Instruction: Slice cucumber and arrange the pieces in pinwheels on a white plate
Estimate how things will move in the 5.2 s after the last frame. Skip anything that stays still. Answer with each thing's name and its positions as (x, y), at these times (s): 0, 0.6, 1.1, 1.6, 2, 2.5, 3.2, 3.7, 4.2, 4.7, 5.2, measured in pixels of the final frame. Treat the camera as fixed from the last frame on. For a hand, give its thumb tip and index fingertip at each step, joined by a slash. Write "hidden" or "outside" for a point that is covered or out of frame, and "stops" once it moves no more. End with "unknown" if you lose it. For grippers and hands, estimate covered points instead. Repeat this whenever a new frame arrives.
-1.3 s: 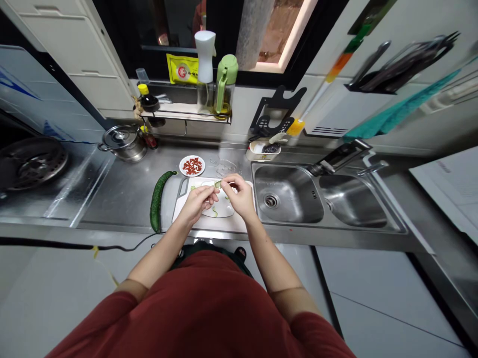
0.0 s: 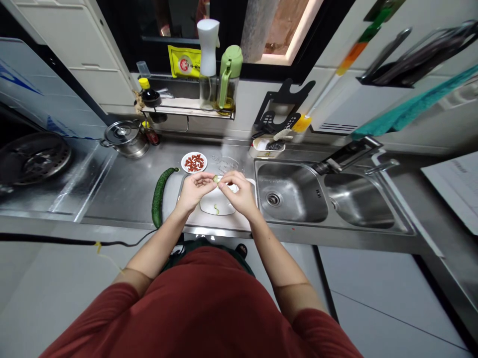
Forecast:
thin cucumber slice: (217, 179) (217, 181) (217, 187) (217, 204) (216, 208) stops
left hand: (218, 185)/(214, 178) (217, 184)/(212, 179) (217, 194)/(214, 185) (216, 207)/(215, 202) (214, 210)/(215, 207) stops
right hand: (220, 184)/(220, 186) (219, 185)/(219, 187) (219, 190)/(218, 191) (219, 203)/(218, 203) (219, 206)/(218, 206) (219, 206)/(218, 208) (219, 206)/(218, 207) (220, 206)/(219, 208) (222, 208)/(222, 209) (222, 208)/(221, 209) (219, 210)/(221, 208)

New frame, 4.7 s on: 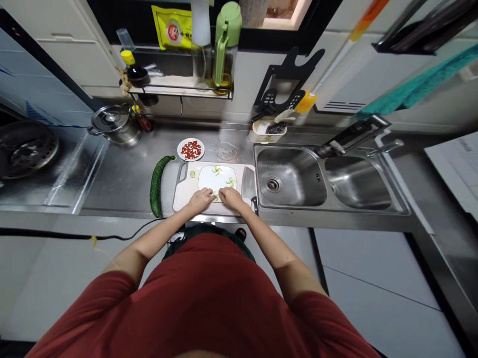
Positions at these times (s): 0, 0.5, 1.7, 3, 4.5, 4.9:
thin cucumber slice: (193, 173) (193, 173) (193, 173) (193, 173) hidden (208, 174)
left hand: (211, 199)/(215, 200) (211, 199)/(216, 198) (211, 200)/(215, 198) (188, 180)/(187, 177) unknown
right hand: (221, 195)/(221, 197) (219, 198)/(221, 195) (219, 199)/(220, 197) (225, 195)/(222, 195) (227, 194)/(224, 194) (224, 180)/(222, 178)

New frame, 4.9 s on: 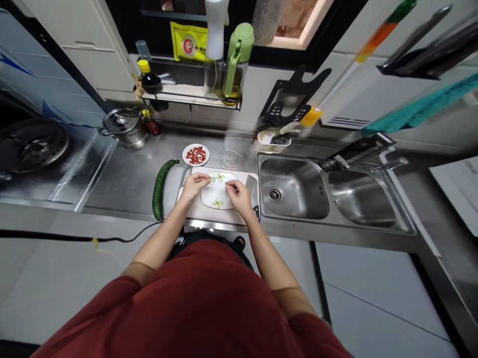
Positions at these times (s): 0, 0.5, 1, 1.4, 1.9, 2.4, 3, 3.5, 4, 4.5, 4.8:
left hand: (211, 180)/(209, 178) (218, 185)/(216, 181) (216, 183)/(216, 185) (218, 185)/(218, 180) (217, 186)/(215, 177) (218, 186)/(215, 174) (217, 186)/(216, 175) (214, 185)/(215, 178) (207, 184)/(209, 178) stops
right hand: (228, 187)/(226, 186) (220, 183)/(219, 184) (224, 183)/(222, 184) (222, 186)/(220, 188) (221, 186)/(220, 188) (220, 186)/(219, 187) (219, 185)/(219, 187) (216, 186)/(216, 187) (211, 185)/(209, 186) stops

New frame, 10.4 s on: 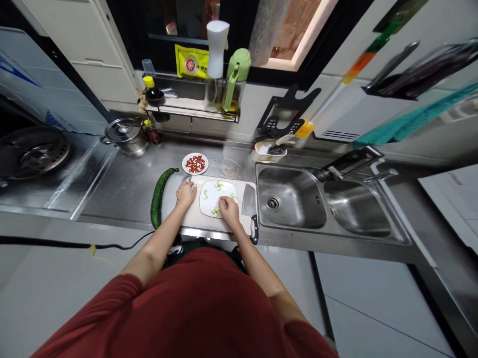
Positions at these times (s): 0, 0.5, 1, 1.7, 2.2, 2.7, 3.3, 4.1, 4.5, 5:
thin cucumber slice: hidden (195, 185) (195, 186) (209, 188) (211, 190) stops
left hand: (195, 187)/(193, 184) (195, 187)/(194, 185) (194, 187)/(194, 186) (209, 190)/(204, 183) (213, 194)/(208, 185) (210, 189)/(208, 184) (212, 186)/(217, 191) (213, 194)/(214, 184) (214, 196)/(213, 190) (213, 197)/(211, 192)
right hand: (222, 201)/(219, 199) (223, 202)/(220, 200) (223, 202)/(220, 201) (219, 187)/(217, 184) (212, 189)/(212, 193) (215, 187)/(214, 190) (217, 185)/(216, 189) (217, 187)/(215, 190) (216, 189)/(214, 191) (215, 191)/(214, 192)

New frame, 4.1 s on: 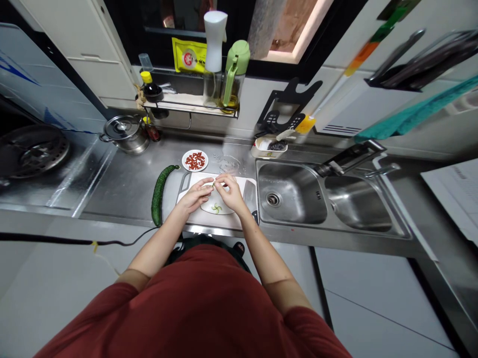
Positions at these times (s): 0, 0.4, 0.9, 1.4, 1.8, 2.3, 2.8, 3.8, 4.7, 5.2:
left hand: (213, 190)/(213, 180) (214, 192)/(213, 186) (213, 193)/(211, 189) (212, 192)/(210, 189) (212, 190)/(210, 188) (209, 190)/(209, 187) (205, 190)/(205, 187) stops
right hand: (217, 183)/(215, 186) (216, 185)/(214, 187) (215, 187)/(214, 188) (213, 188)/(213, 189) (215, 188)/(213, 189) (214, 187)/(213, 188) (211, 187)/(209, 187) stops

